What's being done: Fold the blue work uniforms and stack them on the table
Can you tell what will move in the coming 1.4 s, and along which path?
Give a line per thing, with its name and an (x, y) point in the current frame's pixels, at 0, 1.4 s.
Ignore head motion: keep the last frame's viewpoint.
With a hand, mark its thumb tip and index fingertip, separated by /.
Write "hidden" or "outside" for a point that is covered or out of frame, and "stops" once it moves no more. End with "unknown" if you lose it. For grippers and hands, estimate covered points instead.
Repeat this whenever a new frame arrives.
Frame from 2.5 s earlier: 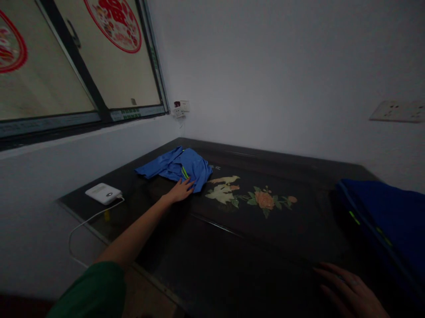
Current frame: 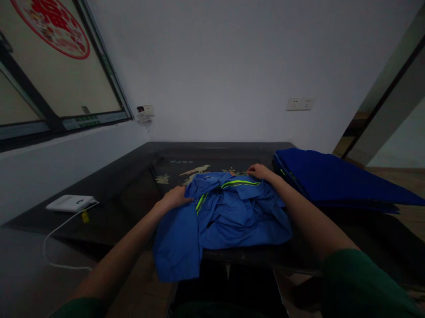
blue work shirt with neon stripe: (222, 212) (229, 218)
left hand: (192, 198)/(189, 192) (190, 205)/(191, 202)
right hand: (248, 173)/(248, 174) (287, 238)/(275, 225)

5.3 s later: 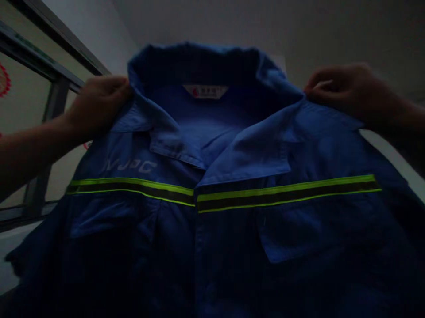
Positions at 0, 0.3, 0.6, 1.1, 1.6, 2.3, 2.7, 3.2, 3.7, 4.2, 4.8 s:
blue work shirt with neon stripe: (209, 234) (206, 272) (203, 308) outside outside outside outside outside outside outside outside

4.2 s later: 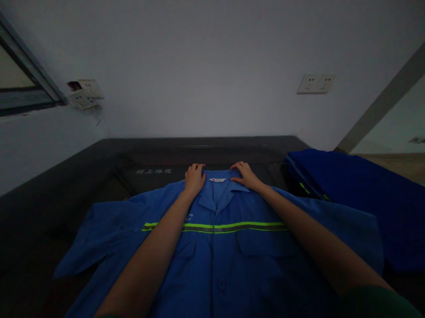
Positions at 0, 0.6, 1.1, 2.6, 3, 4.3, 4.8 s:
blue work shirt with neon stripe: (216, 256) (216, 256) (216, 256) (215, 246) (213, 228) (211, 241) (211, 243)
left hand: (204, 173)/(205, 166) (250, 216)/(247, 196) (208, 188)/(210, 183) (187, 174)/(186, 173) (185, 166)/(183, 166) (118, 185)/(114, 179) (144, 202)/(144, 192)
right hand: (230, 179)/(231, 170) (231, 177)/(232, 167) (227, 182)/(232, 171) (244, 173)/(245, 171) (238, 165)/(239, 164) (230, 206)/(226, 192) (305, 177)/(309, 175)

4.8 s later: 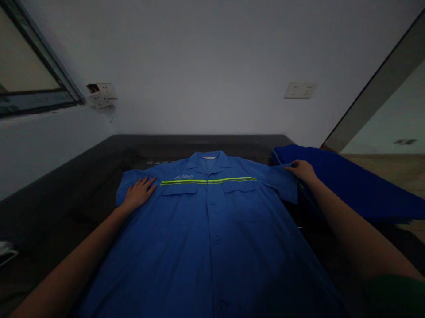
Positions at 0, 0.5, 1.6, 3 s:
blue work shirt with neon stripe: (209, 219) (210, 221) (217, 224) (209, 240)
left hand: (155, 186)/(153, 178) (152, 184)/(150, 177) outside outside
right hand: (286, 167)/(289, 166) (287, 160)/(292, 152) (194, 225)/(189, 214) outside

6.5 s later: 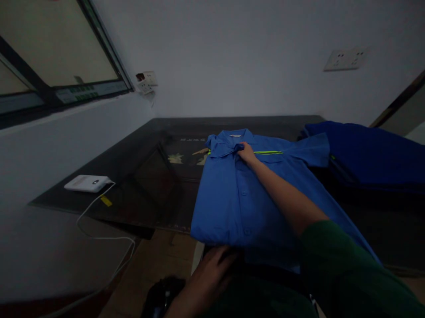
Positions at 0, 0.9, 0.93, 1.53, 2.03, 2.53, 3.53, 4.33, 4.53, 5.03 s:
blue work shirt with neon stripe: (252, 194) (247, 175) (247, 175) (246, 176) (246, 176) (247, 180) (247, 184) (247, 188) (248, 194) (250, 195)
left hand: (227, 272)/(241, 253) (207, 138)/(209, 141) (208, 137)/(209, 140) (222, 137)/(221, 138) (211, 136)/(214, 137) (217, 138)/(217, 139) (219, 144)/(216, 140) (218, 146)/(222, 144) (221, 158)/(226, 153) (220, 160)/(226, 154)
right hand: (238, 152)/(236, 144) (236, 141)/(230, 143) (237, 142)/(232, 143) (237, 150)/(231, 144) (245, 148)/(249, 138) (248, 162)/(245, 153) (240, 168)/(233, 164) (238, 166)/(232, 160) (233, 162)/(230, 157) (230, 159)/(231, 160)

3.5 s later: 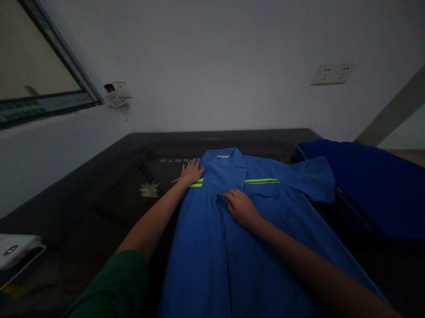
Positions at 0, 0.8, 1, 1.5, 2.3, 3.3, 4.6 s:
blue work shirt with neon stripe: (239, 225) (239, 234) (242, 242) (244, 241) (240, 242) stops
left hand: (204, 167)/(201, 160) (202, 172)/(207, 168) (206, 189)/(212, 181) (205, 191)/(212, 182) (212, 193)/(216, 192) (214, 189)/(214, 191) (217, 190)/(217, 189)
right hand: (229, 203)/(221, 196) (226, 201)/(220, 192) (221, 197)/(216, 189) (217, 193)/(218, 192) (222, 205)/(220, 196) (227, 197)/(228, 196) (229, 208)/(222, 202)

